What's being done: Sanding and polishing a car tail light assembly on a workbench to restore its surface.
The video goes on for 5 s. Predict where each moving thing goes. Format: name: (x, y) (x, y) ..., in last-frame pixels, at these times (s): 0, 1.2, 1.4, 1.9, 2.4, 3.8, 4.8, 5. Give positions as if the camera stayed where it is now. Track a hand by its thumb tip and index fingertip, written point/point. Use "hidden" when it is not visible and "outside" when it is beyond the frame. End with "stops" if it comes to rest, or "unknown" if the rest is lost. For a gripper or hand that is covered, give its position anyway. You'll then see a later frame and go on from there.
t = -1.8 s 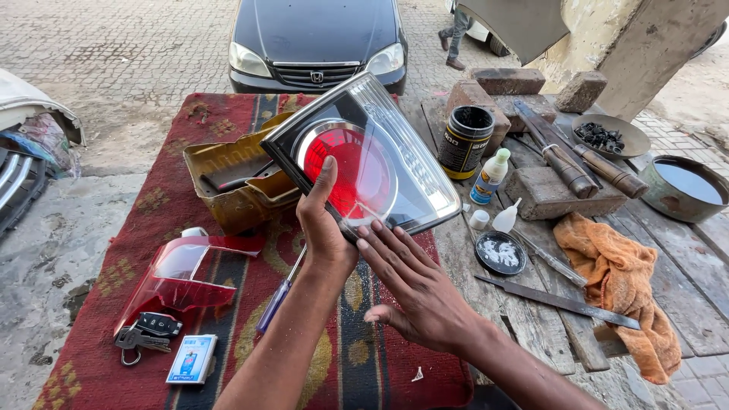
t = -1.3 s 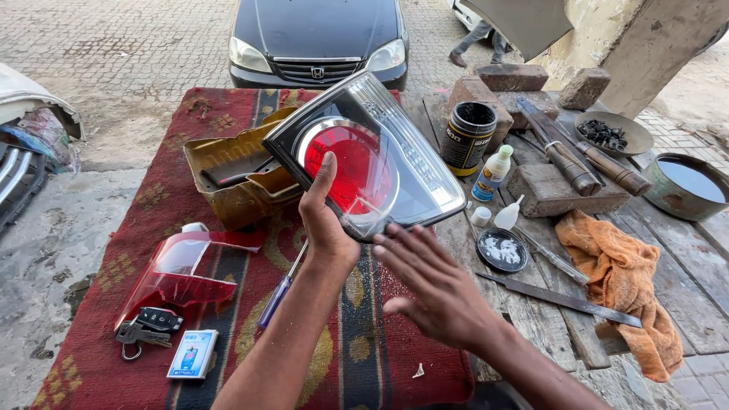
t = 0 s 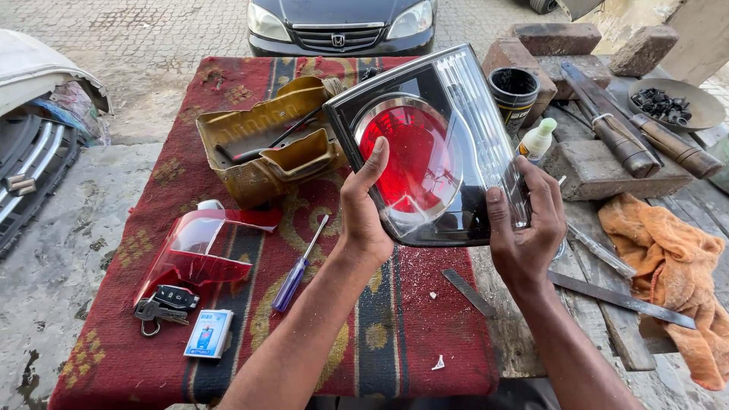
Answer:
car tail light assembly: (431, 150) (431, 147) (424, 151) (421, 162) (408, 162) (421, 163) (416, 160) (415, 161)
small white glue bottle with nozzle: (558, 188) (558, 188) (558, 188) (558, 188) (558, 188) (465, 185) (450, 195) (450, 195)
left hand: (383, 142)/(390, 151) (413, 149)/(404, 146) (408, 144)/(403, 147) (399, 138)/(397, 144) (384, 145)/(349, 157) (398, 135)/(399, 156) stops
right hand: (494, 188)/(522, 159) (495, 185)/(515, 161) (493, 184)/(511, 164) (488, 182)/(500, 166) (566, 198)/(580, 181) (462, 194)/(476, 164) (449, 197)/(455, 174) (448, 198)/(454, 175)

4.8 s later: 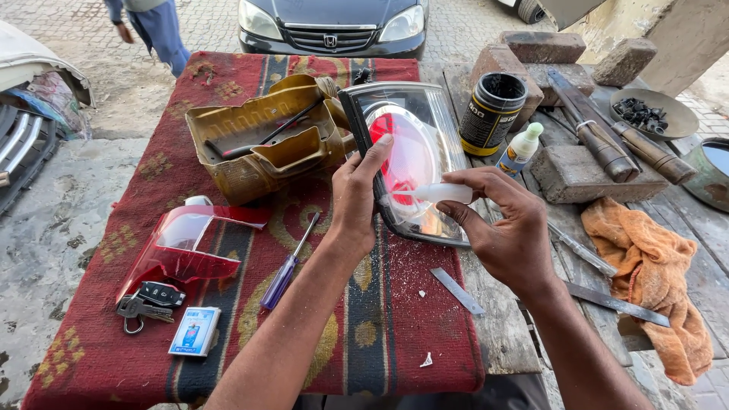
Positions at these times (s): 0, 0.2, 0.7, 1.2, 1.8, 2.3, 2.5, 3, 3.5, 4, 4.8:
small white glue bottle with nozzle: (442, 194) (441, 193) (442, 192) (440, 188) (438, 187) (438, 186) (438, 186) (445, 183) (451, 181) (546, 151) (534, 191)
right hand: (441, 197)/(446, 174) (439, 197)/(445, 175) (440, 197)/(446, 175) (440, 190)/(441, 174) (441, 188)/(439, 175) (439, 188)/(439, 174) (440, 186)/(438, 174) (445, 187)/(445, 172) (453, 184)/(456, 167) (533, 164)/(550, 153) (543, 211)/(542, 209)

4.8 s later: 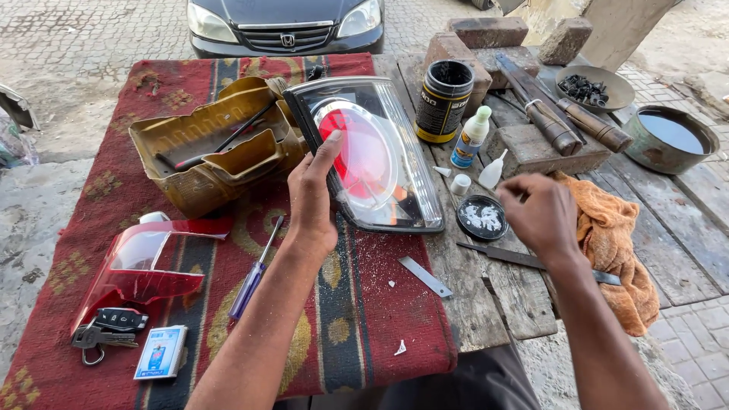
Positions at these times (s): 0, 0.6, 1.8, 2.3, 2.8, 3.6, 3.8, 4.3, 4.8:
car tail light assembly: (367, 154) (364, 155) (339, 143) (339, 146) (344, 147) (347, 151) stops
left hand: (340, 126)/(344, 149) (339, 125)/(343, 148) (319, 132)/(330, 162) (323, 127)/(334, 156) (329, 129)/(340, 152) (330, 128)/(342, 151) stops
right hand: (500, 191)/(500, 189) (487, 219)/(488, 221) (343, 169)/(344, 166) (344, 170)/(339, 173) (348, 177)/(341, 176) (388, 182)/(351, 153) (367, 203)/(349, 165) (382, 196)/(367, 151) (382, 197)/(369, 154)

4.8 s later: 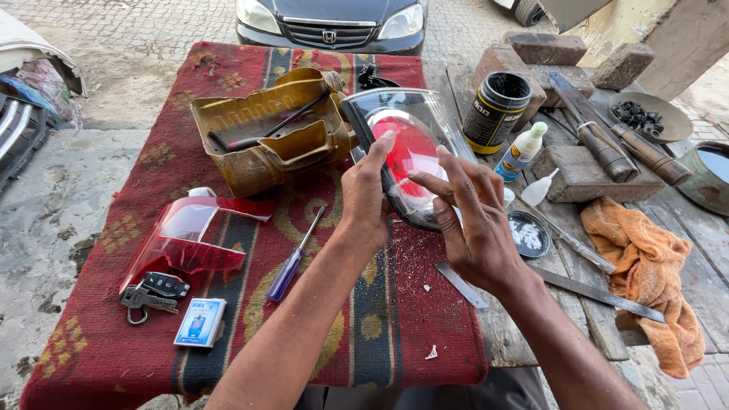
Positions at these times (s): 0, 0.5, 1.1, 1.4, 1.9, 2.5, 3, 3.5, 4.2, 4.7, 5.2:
car tail light assembly: (410, 151) (412, 151) (412, 154) (412, 152) (419, 154) (421, 155) (422, 157) (427, 164) stops
small white glue bottle with nozzle: (536, 190) (536, 190) (536, 190) (536, 190) (536, 190) (536, 190) (536, 190) (536, 190) (536, 190) (538, 191) (531, 165)
left hand: (399, 123)/(403, 151) (396, 133)/(399, 159) (398, 129)/(400, 159) (399, 128)/(400, 158) (405, 134)/(405, 158) (406, 135)/(406, 159) (406, 139)/(405, 160) (403, 139)/(403, 161) (409, 132)/(408, 157) stops
right hand: (440, 201)/(435, 157) (435, 207)/(424, 168) (444, 193)/(440, 149) (446, 196)/(445, 152) (454, 195)/(450, 151) (446, 199)/(439, 157) (444, 186)/(440, 157) (512, 170)/(509, 164) (537, 185)/(570, 174) (521, 192)/(540, 186) (509, 174)/(526, 144)

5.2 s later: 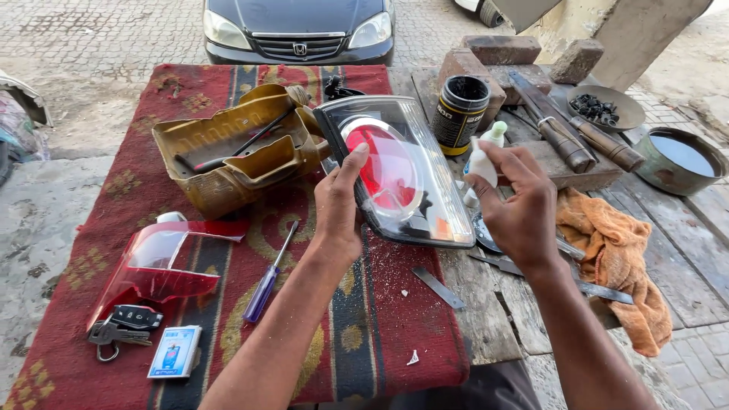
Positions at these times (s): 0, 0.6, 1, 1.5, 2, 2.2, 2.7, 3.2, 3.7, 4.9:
small white glue bottle with nozzle: (482, 166) (431, 186) (418, 191) (411, 194) (412, 193) (411, 194) (412, 194) (418, 194) (421, 193) (424, 191)
right hand: (471, 174)/(484, 145) (428, 192)/(429, 171) (424, 192)/(418, 178) (422, 193)/(411, 182) (422, 194)/(411, 184) (421, 193)/(411, 183) (421, 194)/(411, 183) (424, 193)/(417, 181) stops

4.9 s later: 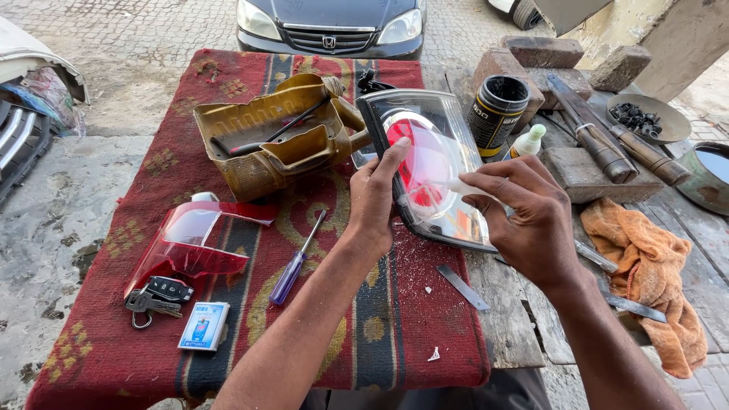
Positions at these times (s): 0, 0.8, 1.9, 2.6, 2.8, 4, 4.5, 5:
small white glue bottle with nozzle: (466, 188) (524, 181) (543, 193) stops
right hand: (465, 190)/(462, 174) (517, 193)/(526, 170) (564, 204)/(561, 205) (519, 238)/(527, 242) (520, 207)/(528, 213) (458, 209)/(417, 187) (466, 223)/(464, 165) (471, 234)/(469, 172)

